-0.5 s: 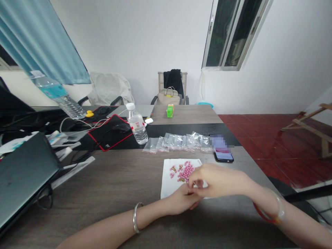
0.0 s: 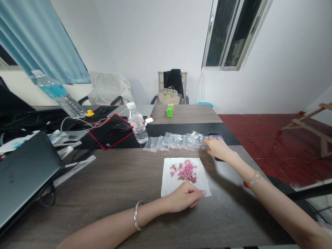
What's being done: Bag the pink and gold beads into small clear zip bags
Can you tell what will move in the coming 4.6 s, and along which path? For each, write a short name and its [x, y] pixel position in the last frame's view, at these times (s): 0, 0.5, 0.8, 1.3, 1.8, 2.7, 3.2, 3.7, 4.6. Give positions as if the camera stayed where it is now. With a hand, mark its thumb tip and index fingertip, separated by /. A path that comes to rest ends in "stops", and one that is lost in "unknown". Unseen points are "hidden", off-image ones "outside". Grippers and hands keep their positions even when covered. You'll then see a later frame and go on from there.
small clear zip bag: hidden hidden hidden hidden hidden [182, 148] [178, 161] [164, 151] [170, 150]
bunch of clear zip bags: [176, 142] [176, 142] [178, 141] [185, 140] [197, 139] stops
left hand: [207, 192]/[192, 207] [172, 146]/[174, 146] [158, 152]/[161, 140] [177, 149]/[180, 141] [195, 147]/[197, 138] [189, 161]/[187, 138] [185, 168]/[179, 148] [174, 156]/[165, 141] [179, 155]/[174, 146]
right hand: [210, 149]/[205, 145] [212, 137]/[209, 136] [206, 141]/[202, 138] [207, 146]/[196, 140] [211, 141]/[205, 133] [184, 147]/[190, 145] [184, 157]/[187, 156] [194, 158]/[190, 156] [193, 156]/[188, 156]

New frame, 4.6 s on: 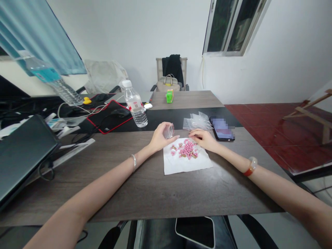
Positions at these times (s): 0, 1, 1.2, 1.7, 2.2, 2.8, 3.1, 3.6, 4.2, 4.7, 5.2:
small clear zip bag: [169, 131] [175, 139] [174, 141] [175, 141] [172, 139] [174, 139] stops
left hand: [178, 137]/[173, 127] [184, 148]/[180, 132] [184, 151]/[180, 135] [183, 150]/[180, 139] [179, 145]/[176, 134] [181, 145]/[177, 133] [183, 149]/[177, 136] [183, 151]/[180, 137] [184, 151]/[179, 136] stops
right hand: [193, 138]/[188, 139] [189, 140]/[186, 140] [188, 141]/[187, 142] [184, 138]/[184, 139] [184, 130]/[182, 131] [187, 144]/[182, 142] [185, 140]/[184, 142] [185, 141]/[185, 142] [183, 138]/[182, 138] [188, 132]/[186, 128] [187, 143]/[187, 142]

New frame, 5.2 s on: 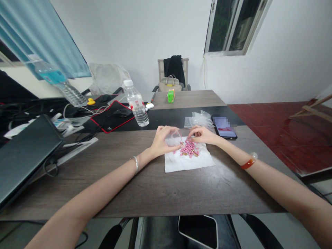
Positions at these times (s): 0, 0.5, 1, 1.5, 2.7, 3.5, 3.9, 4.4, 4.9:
right hand: [189, 141]/[188, 140] [191, 141]/[188, 141] [190, 142]/[189, 142] [179, 138]/[178, 138] [187, 139]/[187, 140] [184, 135]/[182, 135] [183, 137]/[180, 136] [187, 131]/[185, 131] [182, 144]/[179, 142]

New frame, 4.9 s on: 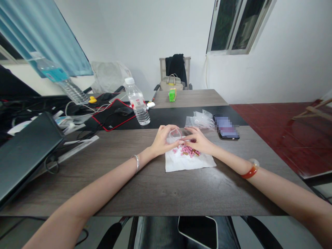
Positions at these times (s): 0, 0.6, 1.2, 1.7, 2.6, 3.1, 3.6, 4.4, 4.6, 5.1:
right hand: [183, 143]/[180, 141] [184, 144]/[180, 142] [184, 141]/[182, 141] [185, 143]/[184, 143] [192, 143]/[187, 141] [193, 143]/[190, 142] [193, 144]/[190, 143] [184, 133]/[184, 133] [182, 135]/[179, 135] [186, 143]/[184, 141]

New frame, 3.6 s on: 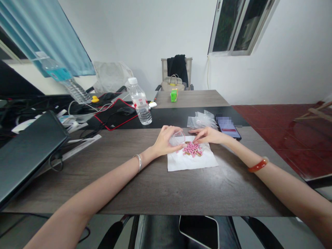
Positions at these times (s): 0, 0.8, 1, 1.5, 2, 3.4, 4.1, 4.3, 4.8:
small clear zip bag: [177, 139] [178, 140] [177, 140] [175, 135] [176, 136] [178, 136] [181, 132] [185, 133] [183, 138]
left hand: [187, 146]/[182, 133] [188, 147]/[184, 133] [188, 146]/[183, 133] [183, 137]/[178, 128] [184, 140]/[179, 129] [185, 142]/[181, 131] [186, 137]/[180, 125] [179, 129]/[180, 126] [177, 132]/[179, 135]
right hand: [195, 144]/[192, 143] [186, 133]/[186, 133] [184, 135]/[182, 135] [188, 143]/[186, 141] [188, 143]/[187, 142] [183, 139]/[186, 138] [188, 132]/[186, 136] [195, 128]/[191, 134] [193, 131]/[190, 137]

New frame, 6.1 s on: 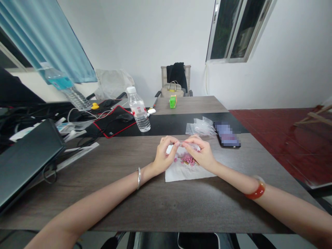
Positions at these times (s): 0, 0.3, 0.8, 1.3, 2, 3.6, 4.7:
small clear zip bag: [181, 152] [181, 152] [181, 153] [181, 151] [180, 148] [162, 139] [158, 135]
left hand: [178, 143]/[178, 147] [180, 144]/[180, 147] [179, 145]/[179, 149] [179, 145]/[180, 148] [173, 142]/[174, 146] [161, 137]/[164, 131] [159, 137]/[160, 130]
right hand: [184, 145]/[184, 146] [184, 144]/[183, 147] [182, 147]/[181, 147] [183, 145]/[181, 147] [185, 142]/[184, 145] [166, 141]/[167, 145] [164, 144]/[159, 142]

